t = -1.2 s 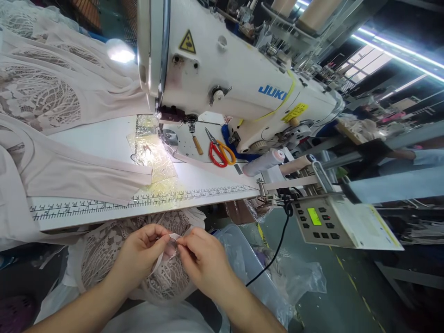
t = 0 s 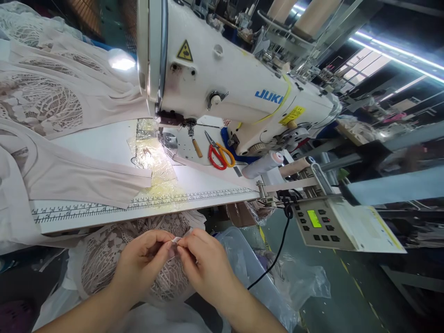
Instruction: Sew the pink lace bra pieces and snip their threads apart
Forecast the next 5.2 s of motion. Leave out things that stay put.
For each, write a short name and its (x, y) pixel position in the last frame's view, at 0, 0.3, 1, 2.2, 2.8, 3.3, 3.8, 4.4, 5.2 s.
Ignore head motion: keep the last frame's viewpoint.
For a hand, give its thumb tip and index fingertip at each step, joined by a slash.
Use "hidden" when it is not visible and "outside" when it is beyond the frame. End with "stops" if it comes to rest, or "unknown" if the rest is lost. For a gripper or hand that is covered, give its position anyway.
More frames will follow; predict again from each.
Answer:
hand sewing needle with thread: (176, 242) (176, 243) (184, 249) hidden (183, 249) (177, 250) stops
left hand: (171, 244)/(175, 247) (172, 245)/(176, 249) (172, 250)/(177, 258) (180, 248)/(171, 253) (179, 249)/(177, 257) (178, 253)/(177, 247) (176, 252)/(174, 258) (175, 252)/(173, 260) (176, 253)/(176, 263)
right hand: (182, 247)/(178, 256) (181, 247)/(179, 253) (189, 249)/(189, 249) unknown

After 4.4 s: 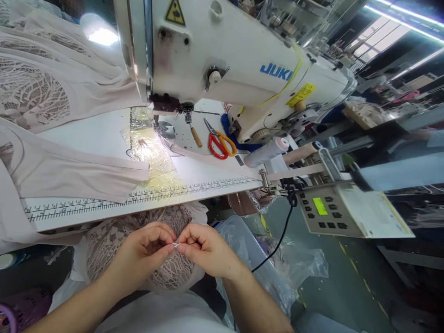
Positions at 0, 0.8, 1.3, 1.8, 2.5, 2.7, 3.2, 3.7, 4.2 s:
hand sewing needle with thread: (178, 244) (180, 245) (179, 245) (178, 244) (186, 234) (183, 235) stops
left hand: (176, 245)/(174, 254) (177, 246)/(177, 256) (175, 244)/(178, 251) (174, 243)/(178, 254) (177, 236)/(172, 241) (177, 234)/(170, 241) stops
right hand: (176, 249)/(182, 250) (178, 250)/(182, 253) (180, 249)/(183, 253) (180, 248)/(184, 256) (201, 232)/(190, 228) (194, 239)/(184, 241) (186, 242)/(177, 246) (185, 242)/(178, 247) (187, 240)/(181, 246)

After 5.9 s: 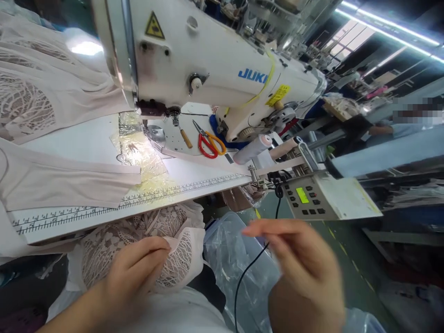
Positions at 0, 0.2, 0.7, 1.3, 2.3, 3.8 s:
hand sewing needle with thread: (243, 232) (188, 238) (182, 244) (181, 246) (185, 246) (182, 240)
left hand: (157, 256)/(170, 259) (163, 263)/(172, 264) (162, 264)/(176, 262) (164, 261)/(176, 262) (186, 255)/(179, 254) (187, 243)/(178, 246)
right hand: (245, 241)/(233, 244) (200, 239)/(191, 249) (192, 238)/(183, 248) (190, 240)/(181, 249) (187, 241)/(187, 247) (187, 240)/(184, 250)

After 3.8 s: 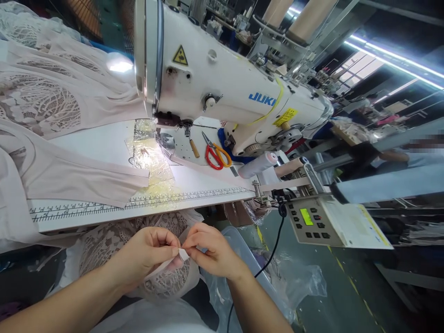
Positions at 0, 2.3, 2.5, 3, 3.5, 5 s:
pale pink lace bra: (166, 276) (163, 261) stops
hand sewing needle with thread: (182, 247) hidden (177, 230) (172, 230) (171, 231) (173, 234)
left hand: (188, 250)/(178, 252) (166, 231)/(162, 236) (168, 233)/(163, 237) (169, 234)/(165, 237) (167, 232)/(169, 236) (169, 236)/(174, 242)

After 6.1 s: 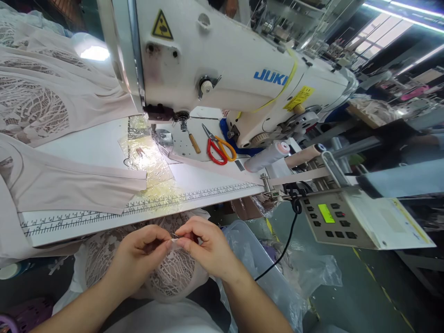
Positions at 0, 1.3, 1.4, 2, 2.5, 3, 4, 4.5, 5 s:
hand sewing needle with thread: (175, 239) (173, 242) (173, 242) (174, 241) (173, 242) (173, 245) (217, 211) hidden hidden
left hand: (172, 241)/(172, 248) (172, 239)/(171, 245) (172, 239)/(171, 244) (170, 240)/(171, 244) (167, 239)/(171, 246) (165, 240)/(171, 243) (168, 254)/(173, 261) (167, 249)/(166, 262) (166, 259)/(174, 268)
right hand: (180, 240)/(178, 243) (178, 245)/(175, 253) (179, 245)/(174, 252) (179, 245)/(176, 254) (178, 246)/(175, 257) (179, 251)/(176, 258) (233, 213)/(231, 219) unknown

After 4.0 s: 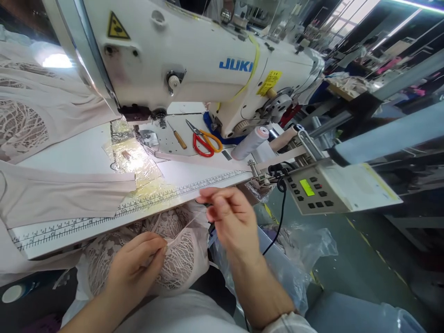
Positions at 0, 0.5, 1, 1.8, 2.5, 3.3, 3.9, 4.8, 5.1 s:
pale pink lace bra: (173, 263) (166, 260) (172, 261) (172, 264) (170, 266) (161, 277) stops
hand sewing needle with thread: (201, 200) hidden hidden (175, 243) (174, 246) (175, 253) (173, 251) stops
left hand: (163, 248)/(168, 253) (161, 243)/(162, 255) (161, 253)/(169, 259) (159, 253)/(171, 256) (161, 252)/(169, 261) (173, 258)/(168, 266) (174, 257)/(170, 261) (171, 255)/(168, 263) (172, 255)/(168, 265)

